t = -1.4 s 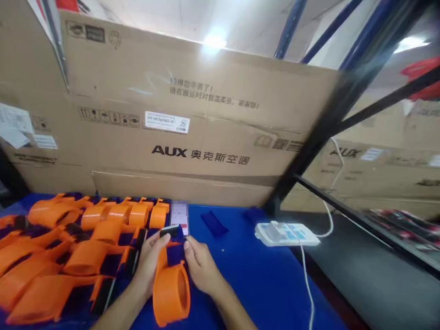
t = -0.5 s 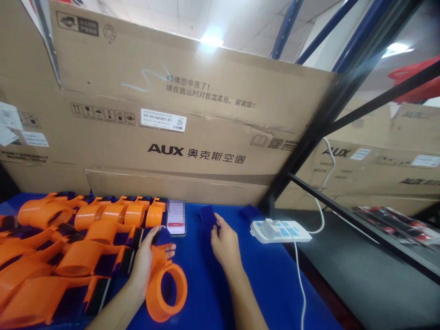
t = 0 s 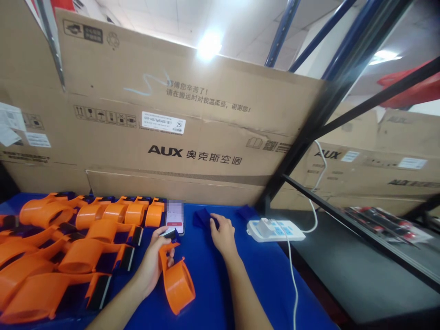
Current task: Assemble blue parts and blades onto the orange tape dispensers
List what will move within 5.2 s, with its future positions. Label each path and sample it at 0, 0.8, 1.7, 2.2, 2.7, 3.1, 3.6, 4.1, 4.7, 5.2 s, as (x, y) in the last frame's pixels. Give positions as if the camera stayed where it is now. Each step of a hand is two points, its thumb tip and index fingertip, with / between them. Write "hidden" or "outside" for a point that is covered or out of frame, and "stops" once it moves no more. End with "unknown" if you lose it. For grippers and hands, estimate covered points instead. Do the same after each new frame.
orange tape dispenser: (176, 277) (175, 281) (175, 281) (170, 274) (172, 276) (172, 268) (175, 272) (172, 274) (172, 274) (172, 279)
blue plastic flap: (203, 219) (204, 219) (217, 218) stops
blue plastic flap: (205, 223) (205, 216) (218, 219) stops
small blue triangular cap: (175, 237) (175, 239) (178, 239) (177, 236) (176, 233) (176, 231) (177, 232) (176, 232) (179, 235) (205, 229)
right hand: (212, 219)/(211, 212) (207, 228)/(204, 219) (217, 227)/(218, 217) (180, 244)/(180, 241) (182, 242)/(180, 246) (182, 241)/(176, 236) (179, 248)/(176, 228) (174, 250)/(175, 227) (179, 244)/(176, 230) (204, 226)/(204, 236)

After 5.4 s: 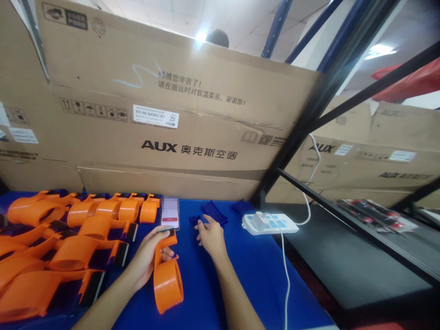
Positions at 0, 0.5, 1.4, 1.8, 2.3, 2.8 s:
orange tape dispenser: (166, 275) (170, 276) (156, 271) (162, 278) (146, 265) (157, 252)
black blade cover: (166, 232) (178, 235) (177, 235) (172, 236) (165, 238) (165, 238)
silver metal blade: hidden hidden hidden (173, 231) (180, 242) (177, 257)
left hand: (171, 232)/(171, 226) (174, 231)/(173, 228) (161, 221)/(164, 227) (172, 229)/(174, 233) (147, 214)/(153, 228) (142, 215)/(150, 217)
right hand: (200, 219)/(199, 213) (175, 237)/(169, 227) (178, 238)/(173, 231) (176, 231)/(174, 231) (189, 239)/(188, 241) (173, 261)/(169, 237)

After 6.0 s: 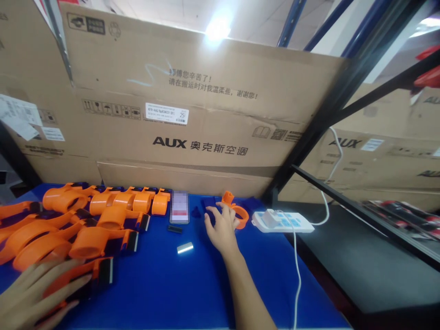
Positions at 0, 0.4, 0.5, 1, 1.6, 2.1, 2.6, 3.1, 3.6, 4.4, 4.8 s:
orange tape dispenser: hidden (128, 262) (150, 241) (188, 234) (174, 248) (175, 250) (160, 241) (164, 239) (167, 241) (168, 243) (173, 248)
blue plastic flap: hidden hidden (177, 244) (196, 217) (177, 228) (179, 228) (188, 227) (212, 210) (208, 208) (217, 210) (218, 211)
small blue triangular cap: hidden hidden hidden hidden (187, 213) (187, 211) (180, 208) (174, 205) (177, 207) (180, 210) (187, 214)
black blade cover: hidden (163, 239) (176, 214) (200, 201) (177, 210) (176, 210) (173, 207) (169, 204) (171, 205) (173, 208) (178, 212)
silver metal blade: hidden (169, 238) (175, 230) (200, 197) (177, 206) (177, 206) hidden hidden hidden (174, 205) (178, 209)
right hand: (207, 214)/(207, 208) (193, 221)/(189, 218) (191, 225)/(185, 214) (198, 211)/(189, 210) (183, 222)/(182, 227) (186, 223)/(187, 231) (193, 217)/(188, 221) (218, 208)/(223, 201) (209, 218)/(208, 208) (214, 220)/(221, 217) (189, 224)/(190, 209)

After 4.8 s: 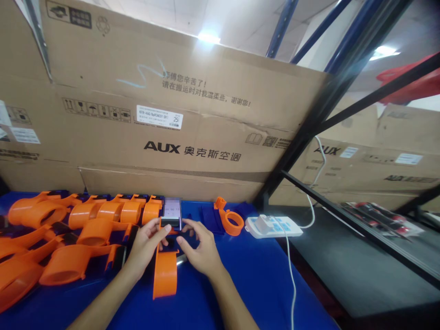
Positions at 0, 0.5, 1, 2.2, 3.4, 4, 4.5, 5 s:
orange tape dispenser: (165, 265) (169, 271) (166, 271) (170, 274) (166, 276) (149, 256) (149, 260) (150, 261)
small blue triangular cap: (181, 225) (182, 230) (180, 227) (178, 230) (192, 235) (192, 242) (188, 241) (197, 228)
black blade cover: (170, 224) (173, 229) (172, 227) (167, 230) (168, 230) (180, 238) (179, 238) hidden
silver metal blade: (170, 219) (173, 223) (171, 222) hidden (169, 225) (149, 209) stops
left hand: (171, 225)/(170, 222) (173, 227)/(174, 229) (169, 225)/(170, 228) (173, 229)/(175, 228) (174, 229)/(176, 225) (144, 209)/(154, 208) (147, 211)/(155, 208) (147, 212)/(155, 211)
right hand: (182, 236)/(183, 219) (181, 239)/(178, 222) (179, 239)/(176, 221) (179, 242)/(176, 223) (185, 231)/(184, 217) (188, 241)/(186, 239) (183, 240)/(181, 238) (161, 258)/(158, 249)

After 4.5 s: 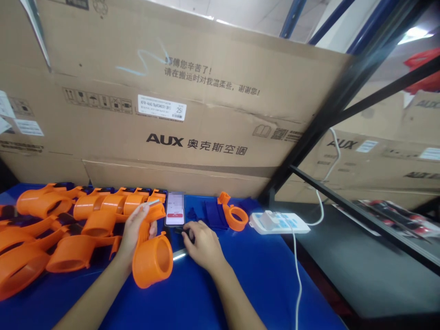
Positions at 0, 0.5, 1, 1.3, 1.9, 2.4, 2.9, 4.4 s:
orange tape dispenser: (152, 252) (154, 253) (166, 266) (165, 269) (139, 247) (168, 247) (182, 226) (75, 274)
orange tape dispenser: (79, 252) (79, 252) (79, 252) (79, 252) (79, 252) (79, 252) (79, 252) (113, 231)
small blue triangular cap: (191, 235) (200, 222) stops
black blade cover: (182, 232) hidden hidden hidden (181, 241) stops
silver metal blade: (153, 204) (153, 204) (176, 219) (177, 222) (181, 252) stops
left hand: (149, 204)/(158, 202) (150, 205)/(158, 204) (178, 224)/(178, 219) (181, 226)/(181, 222) (135, 200)/(139, 205) (158, 208)/(162, 208) (164, 213)/(167, 206) (115, 233)/(103, 217)
right hand: (186, 234)/(184, 232) (164, 251)/(161, 242) (186, 222)/(181, 217) (185, 222)/(184, 226) (189, 248)/(187, 251) (179, 253)/(174, 234) (194, 228)/(187, 213) outside/(116, 295)

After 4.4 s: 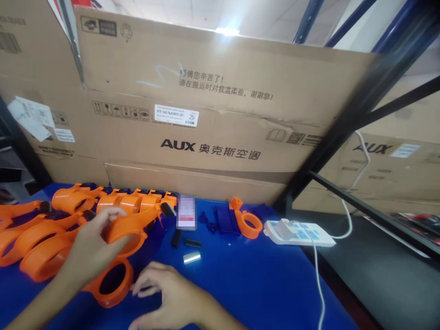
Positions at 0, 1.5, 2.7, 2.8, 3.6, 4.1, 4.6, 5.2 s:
orange tape dispenser: (131, 229) (181, 260) (177, 266) (177, 265) (173, 271) (174, 271) (175, 271) (173, 277)
left hand: (132, 230)/(122, 215) (185, 218)/(187, 211) (181, 220)/(184, 211) (182, 220)/(184, 212) (182, 224)/(185, 216) (181, 225)/(184, 216) (184, 226)/(186, 218) (181, 227)/(183, 216)
right hand: outside/(132, 289) (191, 229)/(194, 243) (192, 230)/(188, 240) (192, 230)/(189, 241) (191, 236)/(194, 249) (190, 235)/(185, 239) (190, 238)/(189, 243) (190, 237)/(188, 245)

